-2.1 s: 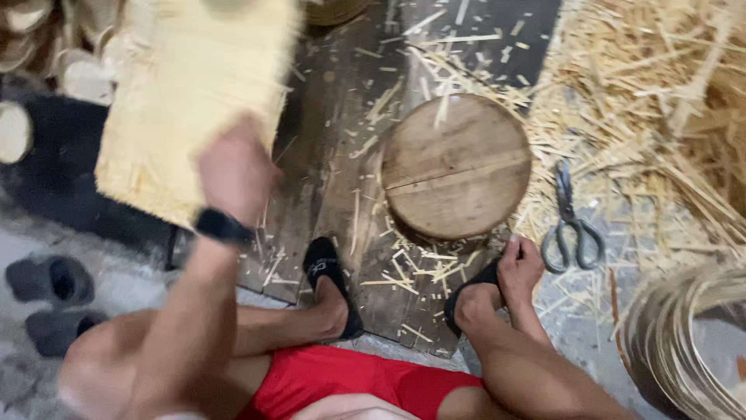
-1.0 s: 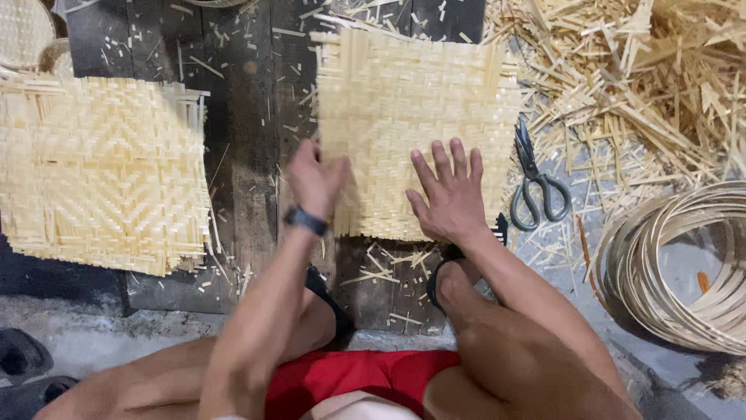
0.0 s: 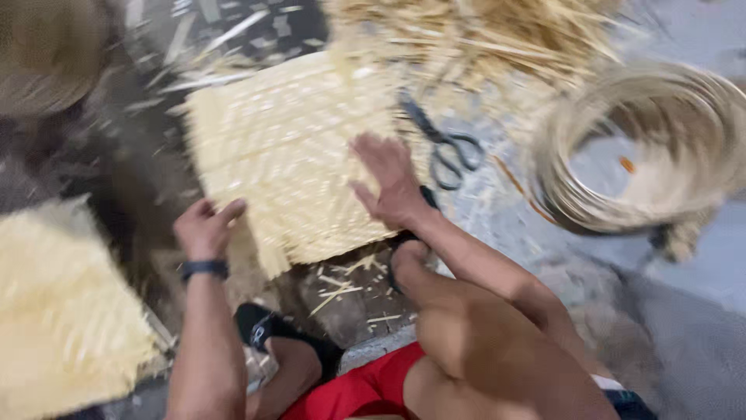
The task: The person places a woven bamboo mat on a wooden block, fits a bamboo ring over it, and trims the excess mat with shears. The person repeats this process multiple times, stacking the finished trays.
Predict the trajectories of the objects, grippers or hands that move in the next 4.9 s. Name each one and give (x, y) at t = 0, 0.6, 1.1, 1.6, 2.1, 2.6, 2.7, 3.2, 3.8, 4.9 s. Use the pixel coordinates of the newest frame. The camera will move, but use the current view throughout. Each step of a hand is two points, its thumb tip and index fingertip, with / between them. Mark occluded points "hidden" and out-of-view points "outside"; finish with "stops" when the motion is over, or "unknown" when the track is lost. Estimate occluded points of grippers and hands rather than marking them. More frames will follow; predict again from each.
bamboo ring: hidden (658, 147) outside (493, 300) (417, 281) (228, 113) (263, 142) (296, 176) (303, 146) (304, 149)
left hand: (241, 203)/(229, 208) (220, 201)/(154, 198) (171, 207)/(97, 195) (342, 263)/(370, 242) (214, 176)/(278, 236) (45, 200)/(111, 199) (57, 193)/(124, 184) (84, 127)/(127, 153) (227, 167)/(208, 144) (236, 165)/(225, 165)
right hand: (364, 181)/(365, 142) (632, 221)/(637, 212) outside (412, 210)/(529, 153) (305, 198)/(339, 187) (458, 46)/(400, 67) (445, 51)/(396, 76) (407, 74)/(393, 94) (373, 115)/(377, 102) (368, 120)/(376, 113)

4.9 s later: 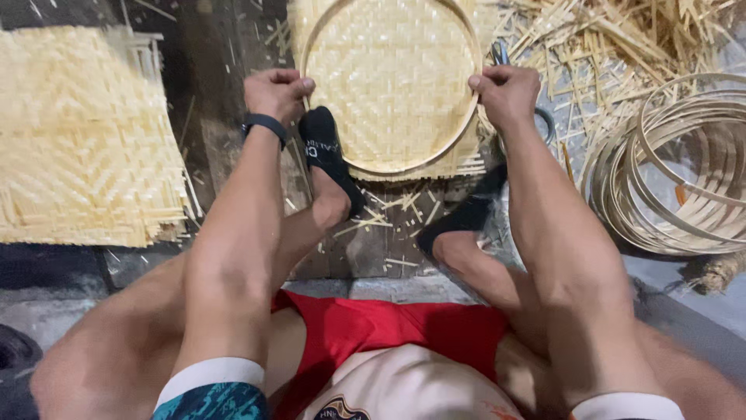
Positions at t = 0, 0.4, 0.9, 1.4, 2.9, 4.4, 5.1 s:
right hand: (467, 71)/(476, 66) (463, 83)/(471, 72) (384, 151)/(366, 108) (356, 169)/(365, 121) (453, 3)/(446, 45) (474, 8)/(464, 58) outside/(706, 19)

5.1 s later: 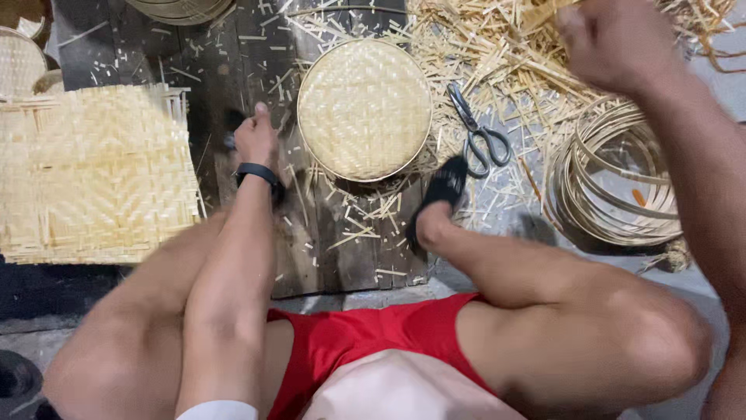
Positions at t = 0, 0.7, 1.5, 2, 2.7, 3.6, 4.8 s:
woven bamboo mat: (364, 110) (353, 97) (374, 137) (375, 151) (370, 142) (372, 137) (363, 143)
bamboo ring: (364, 110) (359, 102) (376, 138) (375, 151) (370, 142) (372, 137) (365, 144)
round wooden block: hidden (365, 72) (376, 138) (376, 151) (371, 141) (373, 136) (364, 143)
metal shears: (478, 133) (478, 133) (478, 133) (472, 138) (440, 167) (451, 136) (466, 127)
left hand: (264, 98)/(268, 126) (245, 90)/(278, 87) (360, 161)/(341, 125) (353, 162)/(349, 125) (410, 166)/(385, 115) (400, 175)/(394, 119) (400, 162)/(364, 129)
right hand: (557, 28)/(575, 42) (480, 82)/(456, 93) (386, 128)/(377, 92) (483, 127)/(496, 117) (421, 156)/(429, 177) (448, 142)/(460, 134) (455, 144)/(486, 151)

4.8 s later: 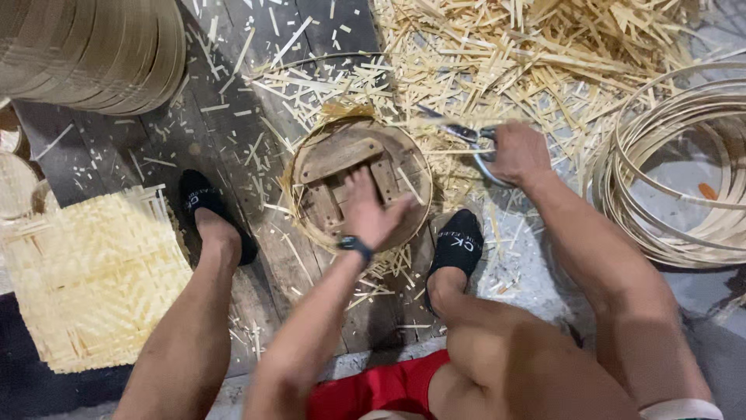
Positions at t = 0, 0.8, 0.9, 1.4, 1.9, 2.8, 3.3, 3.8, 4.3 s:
metal shears: (476, 140) (487, 152) (484, 166) (457, 149) (431, 144) (422, 135) (433, 138) (439, 135) (448, 136)
left hand: (404, 198)/(358, 166) (411, 224)/(385, 176) (411, 225)/(385, 176) (397, 226)/(387, 181) (374, 227)/(385, 188) (409, 207)/(371, 159) (398, 226)/(381, 167) (385, 243)/(387, 182) (411, 215)/(375, 173)
right hand: (465, 164)/(504, 164) (484, 168)/(516, 144) (480, 182)/(510, 157) (458, 156)/(472, 142) (456, 132)/(462, 128) (438, 146)/(454, 120) (443, 148)/(458, 135) (466, 149)/(475, 139) (462, 143)/(467, 136)

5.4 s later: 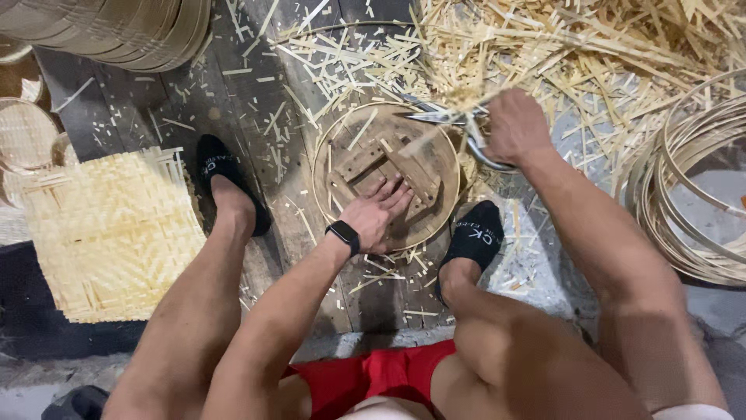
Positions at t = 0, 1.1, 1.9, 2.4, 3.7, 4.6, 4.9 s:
woven bamboo mat: (386, 176) (384, 179) (390, 189) (386, 181) (389, 143) stops
bamboo ring: (386, 176) (384, 179) (390, 189) (386, 181) (389, 143) stops
round wooden block: (386, 176) (384, 179) (392, 191) (386, 182) (389, 144) stops
metal shears: (459, 121) (576, 44) (540, 115) stops
left hand: (382, 247)/(408, 191) (399, 235)/(406, 193) (410, 122)/(401, 119) (342, 140)/(331, 137) (357, 205)/(351, 209) (384, 218)/(393, 218) (384, 217)/(389, 219)
right hand: (474, 135)/(503, 123) (555, 56)/(576, 65) (446, 169)/(452, 174) (449, 186)/(453, 190) (461, 172)/(464, 170) (457, 175)/(463, 175) (457, 175)/(463, 176)

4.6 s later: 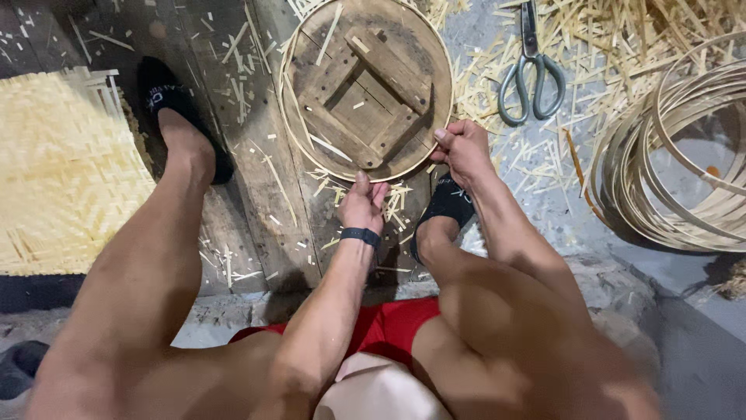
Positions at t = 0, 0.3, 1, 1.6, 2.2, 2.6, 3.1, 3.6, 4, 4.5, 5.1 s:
woven bamboo mat: (367, 89) (367, 87) outside outside (310, 35) (378, 80) (379, 63) (377, 63) (370, 30) hidden hidden
bamboo ring: (367, 89) (367, 87) outside outside (309, 31) (378, 80) (379, 63) (377, 63) (370, 30) hidden hidden
round wooden block: (367, 90) (367, 87) (411, 3) (459, 87) (414, 111) hidden hidden hidden (364, 82) stops
left hand: (358, 170)/(368, 171) (359, 168)/(364, 172) (347, 47)/(319, 13) outside outside/(196, 0) outside/(276, 4) (400, 165)/(402, 163) (390, 169)/(417, 136) (327, 139)/(345, 111) (211, 128)/(201, 113) (224, 123)/(199, 105)
right hand: (438, 127)/(445, 128) (438, 128)/(445, 129) (374, 59)/(366, 37) (492, 99)/(481, 86) (444, 124)/(417, 119) (465, 127)/(456, 127) (426, 160)/(421, 161) (431, 167)/(438, 169) (437, 151)/(443, 157) (441, 147)/(443, 151) (445, 153)/(446, 155)

